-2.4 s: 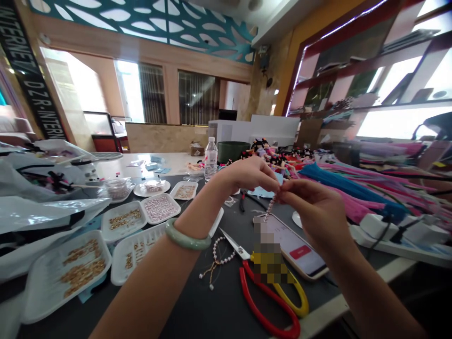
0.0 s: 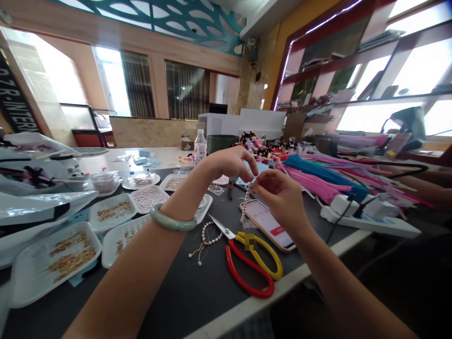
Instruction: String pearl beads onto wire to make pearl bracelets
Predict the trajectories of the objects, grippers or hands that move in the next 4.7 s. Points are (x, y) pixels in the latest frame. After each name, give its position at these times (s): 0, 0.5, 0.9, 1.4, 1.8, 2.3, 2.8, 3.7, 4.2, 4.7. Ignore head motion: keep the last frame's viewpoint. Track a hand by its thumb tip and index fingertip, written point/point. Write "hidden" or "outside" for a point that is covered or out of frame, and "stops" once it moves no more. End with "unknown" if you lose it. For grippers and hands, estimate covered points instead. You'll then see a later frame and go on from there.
pale pink pearl strand on wire: (245, 202) (243, 203) (243, 203) (241, 201) (239, 200) (237, 200) (235, 198) (240, 199) stops
left hand: (252, 182)/(258, 178) (248, 182)/(255, 179) (245, 183)/(253, 178) (246, 181)/(251, 176) (245, 181)/(248, 178) (244, 181)/(242, 174) (242, 179)/(237, 169) (243, 180)/(243, 170) (248, 182)/(250, 175) (247, 180)/(248, 172)
right hand: (252, 187)/(257, 182) (250, 189)/(254, 184) (249, 190)/(253, 186) (248, 192)/(253, 190) (249, 192)/(245, 188) (248, 194)/(242, 192) (244, 193)/(240, 191) (243, 184)/(242, 189) (244, 185)/(243, 188) (246, 185)/(247, 190)

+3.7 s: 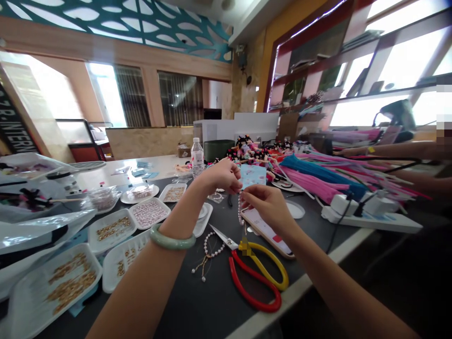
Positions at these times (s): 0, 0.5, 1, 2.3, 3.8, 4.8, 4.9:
left hand: (241, 189)/(239, 179) (245, 191)/(247, 184) (244, 189)/(245, 181) (238, 191)/(242, 189) (240, 193)/(243, 187) (242, 198)/(244, 193) (242, 198)/(244, 193)
right hand: (241, 193)/(241, 198) (242, 194)/(241, 196) (244, 194)/(245, 199) (250, 197)/(243, 197) stops

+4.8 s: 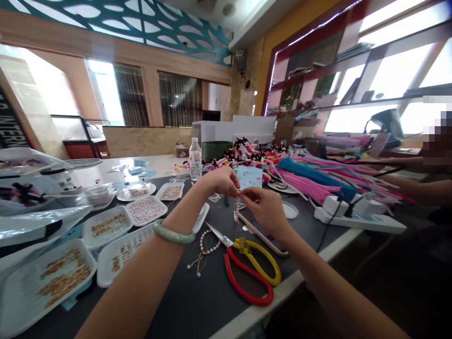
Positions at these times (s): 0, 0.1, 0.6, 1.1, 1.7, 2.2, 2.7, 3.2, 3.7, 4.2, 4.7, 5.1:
left hand: (238, 196)/(240, 192) (238, 196)/(240, 192) (237, 196)/(239, 193) (238, 197)/(240, 193) (237, 195)/(237, 194) (237, 196)/(239, 187) (233, 200)/(236, 190) (235, 203)/(236, 198) (234, 206)/(235, 200) (232, 204)/(237, 197) (230, 207)/(234, 200) (229, 208)/(233, 202)
right hand: (243, 195)/(238, 198) (243, 196)/(238, 198) (243, 197)/(239, 198) (243, 198)/(238, 200) (246, 198)/(239, 201) (245, 201)/(238, 203) (245, 203)/(239, 204) (245, 202)/(240, 205) (245, 202)/(240, 206) (246, 202)/(241, 205) (244, 210)/(238, 212) (243, 211)/(239, 213)

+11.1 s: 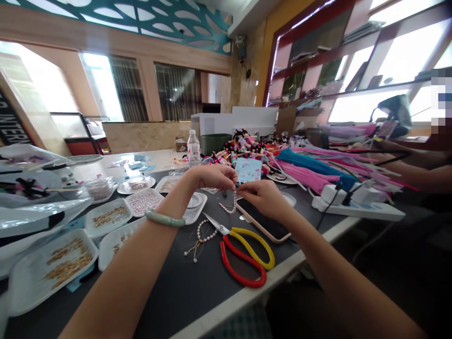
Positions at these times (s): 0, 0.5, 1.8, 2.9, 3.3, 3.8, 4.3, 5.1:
pale pink pearl strand on wire: (234, 203) (235, 200) (251, 194) (258, 205) (253, 200) (253, 203) (255, 199) (249, 205)
left hand: (232, 191)/(234, 187) (237, 168)/(238, 163) (256, 164)/(258, 159) (263, 170)/(261, 157) (254, 168)/(254, 155) (254, 170)/(253, 159) (258, 175)/(253, 164) (248, 176)/(239, 168)
right hand: (240, 192)/(236, 197) (239, 184)/(237, 186) (255, 172)/(258, 163) (257, 174)/(255, 174) (251, 177)/(251, 174) (252, 178)/(254, 177) (254, 184)/(256, 182) (247, 178)/(247, 184)

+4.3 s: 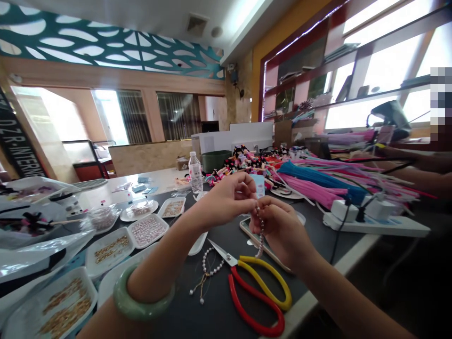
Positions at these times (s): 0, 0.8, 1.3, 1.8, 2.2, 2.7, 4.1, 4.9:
pale pink pearl strand on wire: (261, 231) (256, 236) (248, 241) (250, 245) (250, 247) (242, 241) (236, 240) (229, 246)
left hand: (261, 205)/(255, 193) (251, 204)/(242, 195) (247, 212)/(234, 202) (243, 214)/(237, 205) (237, 215)/(232, 205) (229, 212)/(227, 204) (234, 213)/(235, 207) (232, 217)/(234, 214)
right hand: (258, 212)/(260, 211) (251, 206)/(252, 212) (245, 217)/(249, 219) (243, 218)/(247, 219) (237, 220)/(242, 221) (232, 219)/(233, 217) (238, 217)/(234, 216) (233, 221)/(232, 218)

